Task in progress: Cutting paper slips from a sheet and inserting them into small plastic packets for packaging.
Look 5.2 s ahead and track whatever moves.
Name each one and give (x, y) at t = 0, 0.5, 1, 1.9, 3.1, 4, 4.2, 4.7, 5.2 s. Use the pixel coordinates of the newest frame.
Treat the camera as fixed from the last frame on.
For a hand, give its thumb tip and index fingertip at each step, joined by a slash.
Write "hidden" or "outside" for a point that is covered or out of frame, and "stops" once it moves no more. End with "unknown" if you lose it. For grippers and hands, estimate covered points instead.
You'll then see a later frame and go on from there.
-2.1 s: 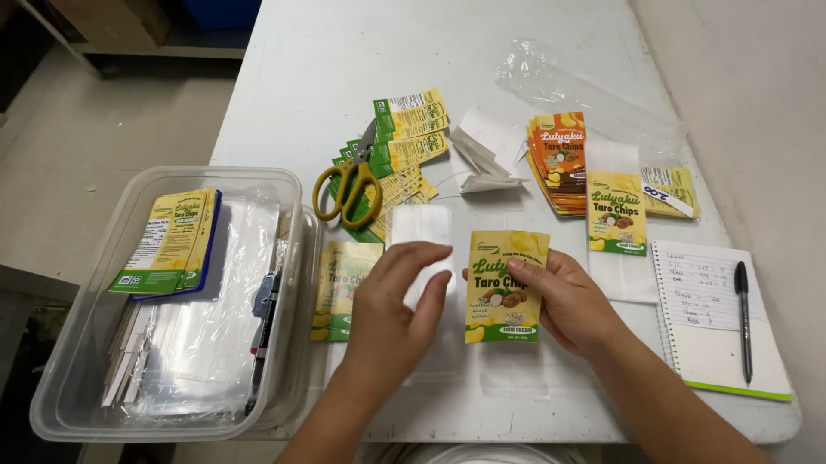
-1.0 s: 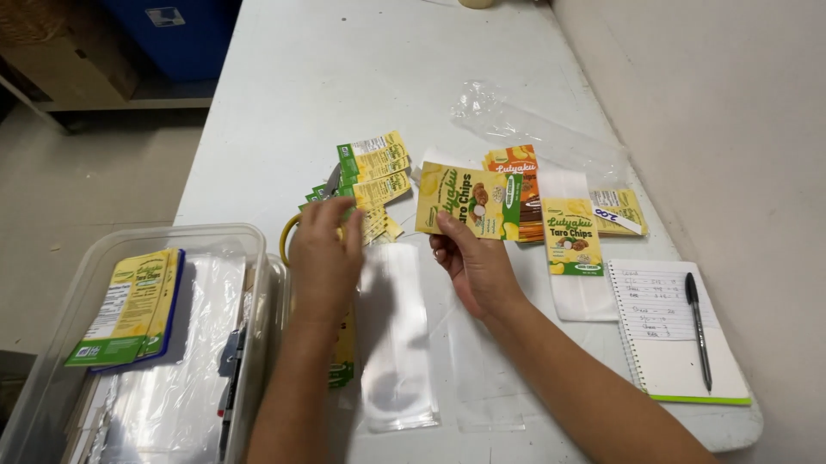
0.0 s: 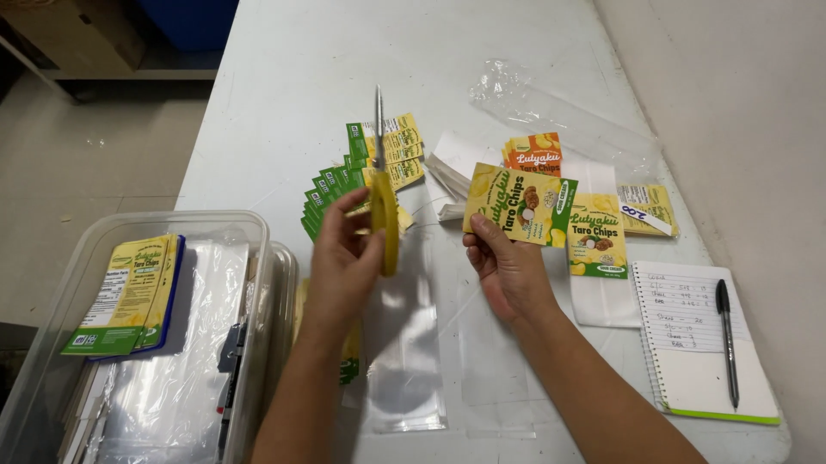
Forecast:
yellow-handled scissors: (382, 187) (455, 241) (463, 252) (461, 252) (463, 252) (455, 250) (455, 251) (449, 247) (431, 243)
yellow and green taro chips label: (520, 206) (552, 199) (562, 202) (559, 201) (557, 200) (542, 208) (542, 209) (527, 212) (518, 210)
left hand: (384, 238)/(366, 189) (460, 287)/(449, 227) (468, 298)/(455, 237) (465, 297)/(455, 238) (458, 299)/(456, 243) (456, 293)/(459, 243) (454, 296)/(458, 244) (456, 290)/(451, 239) (458, 272)/(445, 239)
right hand: (476, 215)/(479, 220) (507, 204)/(509, 198) (513, 202)/(516, 190) (512, 201)/(516, 190) (510, 200)/(511, 190) (491, 210)/(498, 192) (491, 209)/(498, 191) (476, 216)/(482, 197) (473, 217)/(475, 212)

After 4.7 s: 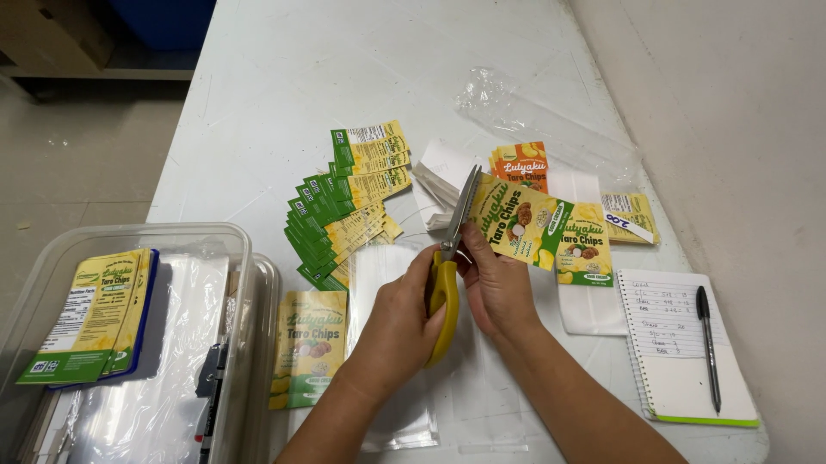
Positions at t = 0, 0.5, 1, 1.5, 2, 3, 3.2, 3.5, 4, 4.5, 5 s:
yellow-handled scissors: (445, 263) (424, 259) (331, 226) (336, 225) (395, 240) (453, 275) stops
yellow and green taro chips label: (518, 222) (508, 219) (414, 235) (438, 228) (499, 224) (546, 211) stops
left hand: (448, 302)/(441, 250) (450, 284)/(435, 249) (363, 232)/(344, 206) (379, 242)/(347, 207) (427, 268)/(404, 217) (448, 314)/(449, 253) (448, 313)/(449, 252) (449, 312)/(447, 253) (447, 311)/(446, 252) (444, 315)/(450, 255) (445, 317)/(452, 265)
right hand: (467, 226)/(472, 206) (463, 227)/(464, 221) (437, 260)/(433, 263) (481, 234)/(469, 218) (452, 229)/(455, 231) (500, 210)/(506, 188) stops

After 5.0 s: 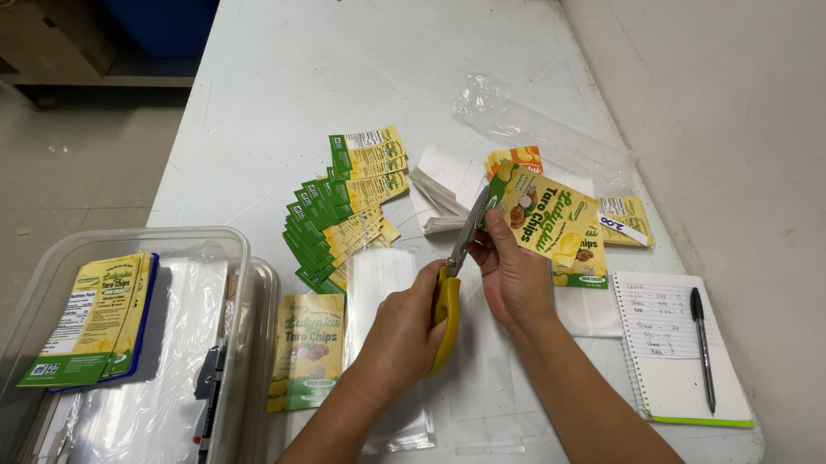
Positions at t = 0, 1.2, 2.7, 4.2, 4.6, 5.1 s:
yellow-handled scissors: (450, 277) (444, 276) (442, 275) (438, 273) (433, 271) (402, 259)
yellow and green taro chips label: (537, 213) (531, 220) (525, 220) (514, 225) (503, 232) (495, 228)
left hand: (444, 318)/(450, 267) (444, 315)/(440, 259) (438, 320)/(441, 262) (435, 317)/(438, 261) (435, 311)/(435, 259) (431, 279)/(403, 242)
right hand: (492, 213)/(500, 194) (482, 222)/(496, 200) (478, 223)/(488, 203) (466, 229)/(476, 203) (454, 236)/(458, 214) (453, 229)/(453, 223)

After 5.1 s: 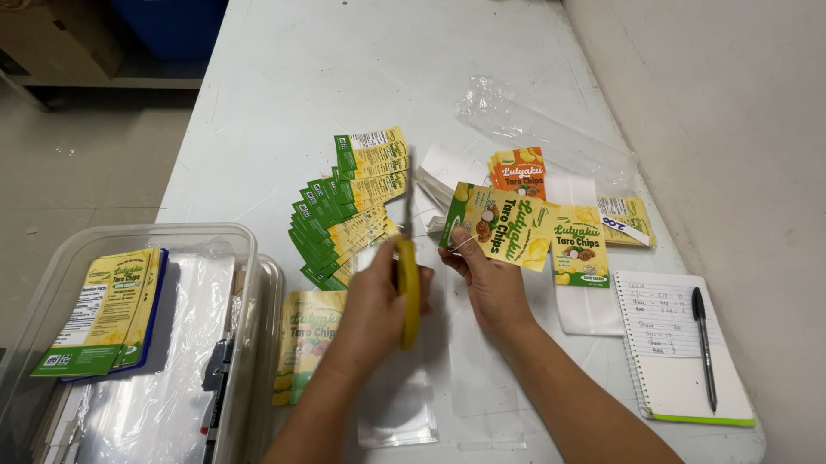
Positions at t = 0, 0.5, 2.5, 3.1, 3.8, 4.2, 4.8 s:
yellow-handled scissors: (407, 255) (332, 236) (320, 244) stops
yellow and green taro chips label: (498, 227) (490, 223) (536, 281) (514, 321) stops
left hand: (434, 276)/(407, 239) (338, 255)/(316, 233) (515, 280)/(504, 241) (483, 288)/(486, 294) (479, 294)/(485, 297) (479, 294)/(483, 299) (477, 295)/(476, 296)
right hand: (457, 227)/(456, 221) (445, 227)/(452, 229) (501, 308)/(491, 280) (498, 283)/(502, 277) (495, 291)/(498, 288) (491, 291)/(494, 287) (484, 294)/(488, 285)

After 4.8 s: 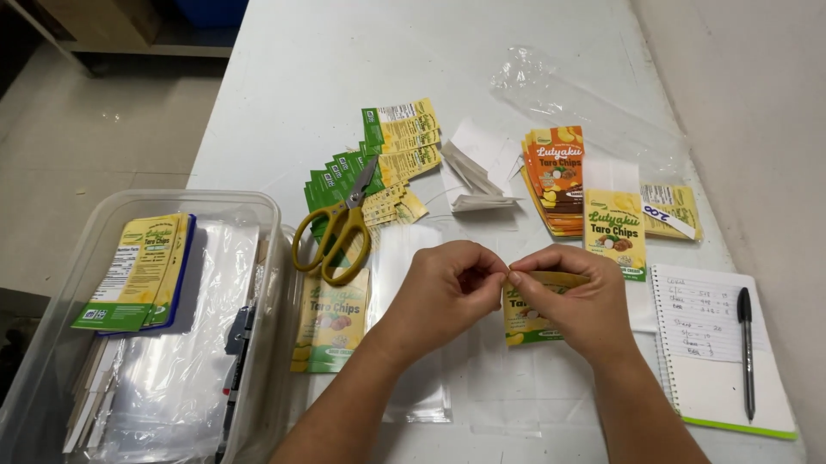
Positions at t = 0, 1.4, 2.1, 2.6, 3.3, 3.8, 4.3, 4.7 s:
yellow and green taro chips label: (539, 307) (536, 307) (540, 315) (530, 288) (490, 236) (487, 227) (514, 229) (500, 263)
left hand: (502, 280)/(501, 281) (496, 282)/(503, 284) (494, 295)/(500, 296) (488, 276)/(495, 282) (485, 280)/(488, 284) (483, 252)/(482, 258) (494, 248)/(497, 227) (484, 255)/(489, 241)
right hand: (508, 279)/(513, 269) (509, 284)/(512, 277) (507, 295)/(510, 287) (507, 272)/(547, 227) (512, 277)/(515, 248) (514, 261)/(508, 246) (539, 249)/(527, 223) (508, 255)/(528, 227)

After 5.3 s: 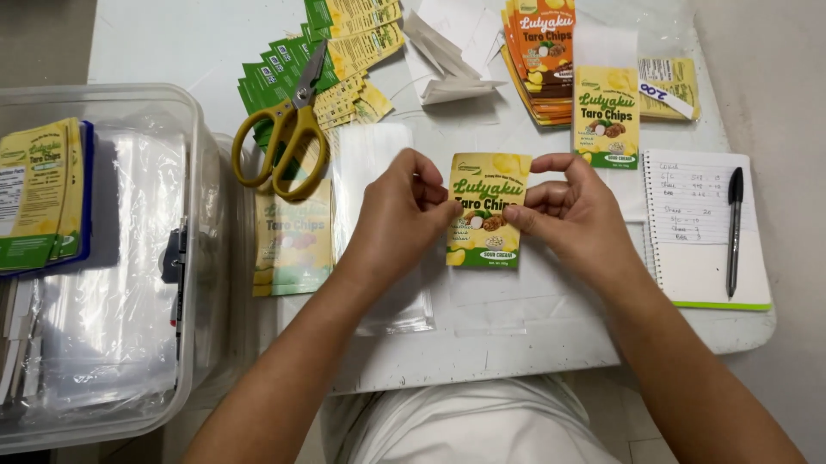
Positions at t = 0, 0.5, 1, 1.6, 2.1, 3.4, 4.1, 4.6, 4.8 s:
yellow and green taro chips label: (487, 210) (484, 219) (484, 220) (482, 221) (482, 222) (483, 225) stops
left hand: (454, 210)/(442, 190) (452, 238)/(464, 207) (455, 240)/(463, 209) (452, 241)/(458, 199) (454, 242)/(457, 200) (455, 246)/(459, 205) (456, 245)/(460, 206) (454, 247)/(458, 218) (450, 258)/(456, 238)
right hand: (509, 216)/(527, 173) (504, 243)/(504, 210) (504, 243)/(504, 211) (504, 243)/(500, 208) (503, 243)/(500, 206) (505, 245)/(505, 204) (508, 243)/(502, 204) (491, 211)/(480, 194) (473, 191)/(480, 187)

